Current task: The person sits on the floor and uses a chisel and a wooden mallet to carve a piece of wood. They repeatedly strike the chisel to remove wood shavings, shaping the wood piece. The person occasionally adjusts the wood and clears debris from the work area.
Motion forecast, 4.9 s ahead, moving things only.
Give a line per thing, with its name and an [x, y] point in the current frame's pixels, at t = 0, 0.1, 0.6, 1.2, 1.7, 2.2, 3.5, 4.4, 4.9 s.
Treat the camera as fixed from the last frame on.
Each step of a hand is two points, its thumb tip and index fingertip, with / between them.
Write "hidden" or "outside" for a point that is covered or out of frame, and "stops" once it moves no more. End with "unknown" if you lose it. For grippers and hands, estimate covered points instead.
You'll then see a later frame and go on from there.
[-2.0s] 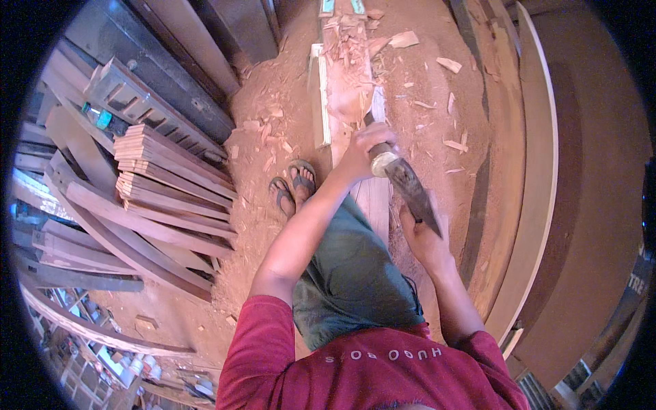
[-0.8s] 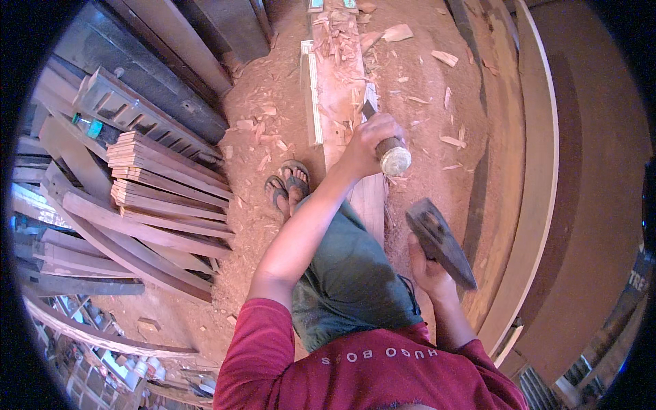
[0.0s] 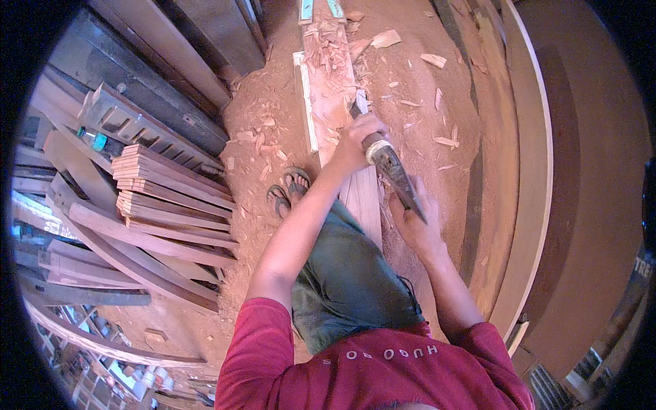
wooden-handled chisel: [369, 136] [359, 137] [384, 137] [382, 129] [376, 122] [281, 133] [342, 80] [342, 72] [348, 66]
short-handled steel hatchet: [401, 187] [409, 192] [433, 224] [415, 183] [404, 164] [395, 219] [370, 230] stops
left hand: [388, 147]/[383, 136] [376, 137]/[370, 131] [399, 146]/[395, 131] [396, 133]/[390, 126] [391, 133]/[386, 122] [300, 113]/[290, 118] [363, 68]/[352, 65] [365, 63]/[356, 61] [369, 60]/[362, 57]
right hand: [395, 197]/[402, 179] [395, 203]/[402, 186] [403, 226]/[411, 208] [400, 196]/[411, 174] [397, 182]/[400, 173] [387, 235]/[389, 230] [368, 246]/[369, 241] [369, 243]/[376, 246] [370, 242]/[378, 246]

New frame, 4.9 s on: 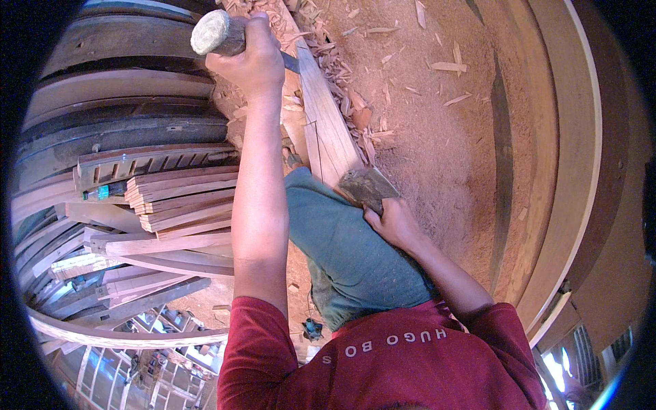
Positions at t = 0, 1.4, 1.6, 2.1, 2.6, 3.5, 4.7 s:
wooden-handled chisel: [235, 38] [250, 46] [236, 41] [238, 43] [240, 46] [239, 26] [242, 11]
short-handled steel hatchet: [371, 193] outside outside [421, 45] [415, 52] stops
left hand: [260, 14]/[247, 17] [276, 21]/[258, 15] [249, 17]/[227, 16] [257, 19]/[229, 15] [258, 21]/[234, 18] [265, 6]/[240, 3] outside/[258, 1]
right hand: [368, 211]/[381, 212] [316, 50]/[329, 23] [374, 8]/outside [404, 74]/[412, 48] [398, 80]/[402, 47] [391, 86]/[395, 52] [389, 86]/[396, 50]

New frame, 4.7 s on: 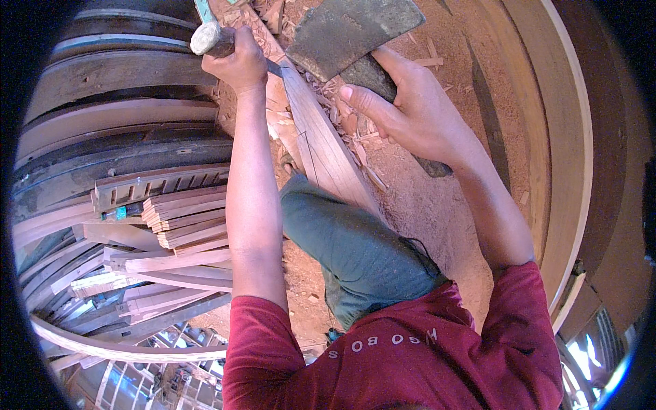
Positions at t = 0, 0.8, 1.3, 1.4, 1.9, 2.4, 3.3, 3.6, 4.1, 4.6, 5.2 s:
wooden-handled chisel: [226, 44] [228, 45] [233, 43] [233, 47] [229, 42] [237, 55] [239, 54] [209, 122] [237, 111] [239, 123] [248, 119]
short-handled steel hatchet: [361, 59] [357, 49] outside [202, 3] outside [124, 3] [250, 22] [393, 127] [381, 158] [361, 166] [225, 201]
left hand: [240, 29]/[237, 33] [241, 27]/[243, 31] [248, 26]/[246, 27] [249, 24]/[244, 24] [243, 24]/[242, 27] [262, 30]/[248, 30] [259, 36]/[241, 32] [225, 93]/[210, 101] [249, 88]/[237, 91] [253, 99]/[240, 103] [256, 104]/[251, 95]
right hand: [342, 91]/[349, 58] [344, 86]/[349, 46] outside [257, 10]/outside outside outside [283, 54]/[302, 27] [378, 158]/[387, 146] [370, 184]/[377, 167] [357, 195]/[366, 180] [285, 213]/[268, 186]

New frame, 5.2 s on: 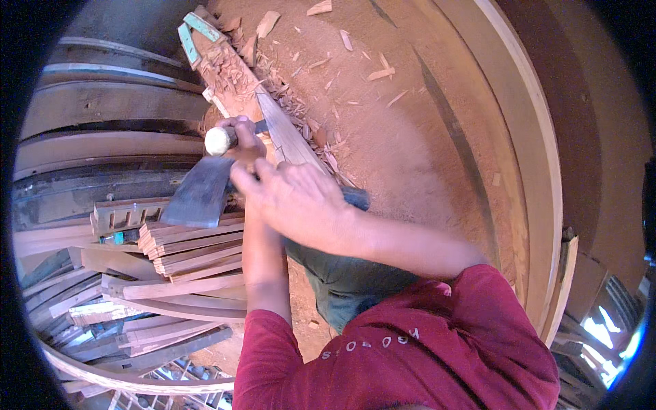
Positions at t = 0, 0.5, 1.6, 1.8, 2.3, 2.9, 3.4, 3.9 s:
wooden-handled chisel: [232, 136] [235, 133] [193, 156] [301, 151] [288, 134] [280, 135] [279, 136] [213, 155]
short-handled steel hatchet: [213, 187] [202, 193] [386, 175] [391, 179] [359, 151] [277, 209] [311, 135] [342, 121]
left hand: [237, 123]/[233, 117] [249, 126]/[247, 121] [197, 136]/[187, 140] [321, 155]/[296, 138] [301, 134]/[276, 129] [292, 136]/[274, 135] [292, 132]/[274, 132] [212, 141]/[211, 141]
right hand: [261, 197]/[247, 174] [239, 188]/[220, 158] [379, 195]/[389, 192] [381, 199]/[389, 198] [351, 173]/[363, 170] [290, 196]/[290, 180] [314, 164]/[319, 152] [334, 157]/[355, 154]

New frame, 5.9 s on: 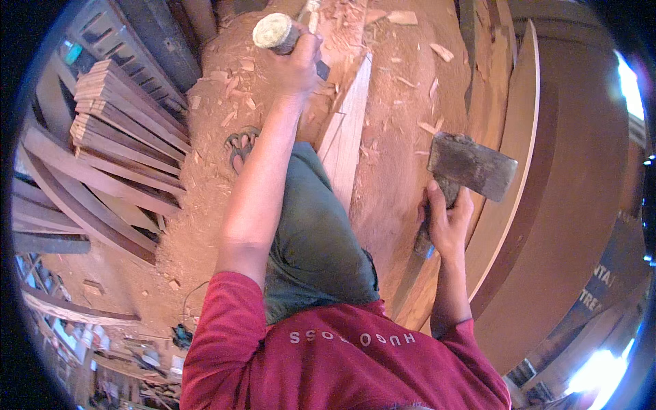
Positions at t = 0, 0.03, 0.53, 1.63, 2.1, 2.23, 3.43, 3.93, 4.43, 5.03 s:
wooden-handled chisel: [289, 42] [298, 43] [342, 59] [306, 52] [345, 35] [340, 33] [373, 80] [399, 94] [367, 68] [408, 106]
short-handled steel hatchet: [459, 176] [456, 177] [447, 176] [479, 130] [482, 144] [478, 141] [510, 185] [449, 130] [481, 149] [471, 178]
left hand: [319, 37]/[313, 37] [323, 37]/[317, 38] [365, 60]/[360, 60] [334, 45]/[330, 44] [365, 37]/[362, 40] [364, 39]/[361, 42] [395, 89]/[386, 74] [412, 104]/[406, 81] [383, 69]/[375, 58] [421, 119]/[412, 94]
right hand: [431, 187]/[434, 192] [429, 189]/[433, 193] [422, 189]/[426, 191] [449, 148]/[456, 145] [453, 154]/[458, 162] [448, 156]/[454, 155] [441, 150]/[446, 138] [428, 138]/[439, 142] [448, 166]/[453, 168] [440, 181]/[444, 181]

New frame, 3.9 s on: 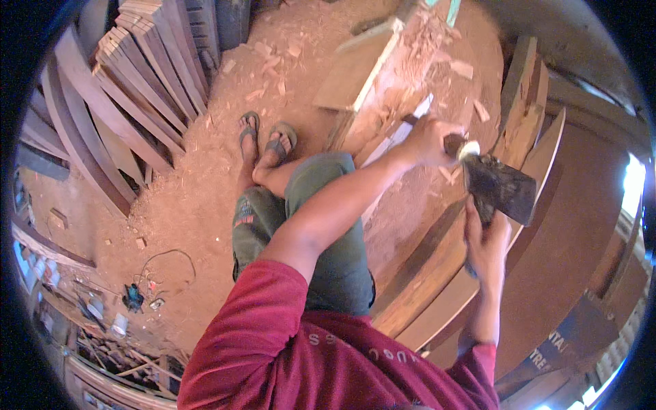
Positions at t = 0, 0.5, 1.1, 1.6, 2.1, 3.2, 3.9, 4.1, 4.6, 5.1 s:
wooden-handled chisel: [451, 143] [433, 110] [455, 157] [458, 156] [455, 150] [446, 139] [466, 141] [465, 138] [467, 137] [459, 136]
short-handled steel hatchet: [492, 195] [502, 214] [486, 233] [481, 233] [497, 243] [481, 195] [490, 230] [489, 226] [550, 260] [553, 265]
left hand: [459, 157]/[462, 136] [447, 118]/[443, 104] [461, 172]/[463, 150] [464, 173]/[464, 150] [459, 165]/[460, 146] [455, 156]/[453, 141] [473, 155]/[470, 136] [470, 154]/[468, 133] [472, 154]/[471, 135] [465, 149]/[461, 136]
right hand: [476, 196]/[478, 200] [472, 220]/[474, 221] [461, 229]/[462, 229] [456, 229]/[451, 240] [473, 238]/[469, 243] [455, 197]/[460, 200] [468, 223]/[464, 227] [466, 219]/[463, 223] [527, 243]/[526, 228] [525, 245]/[526, 228]

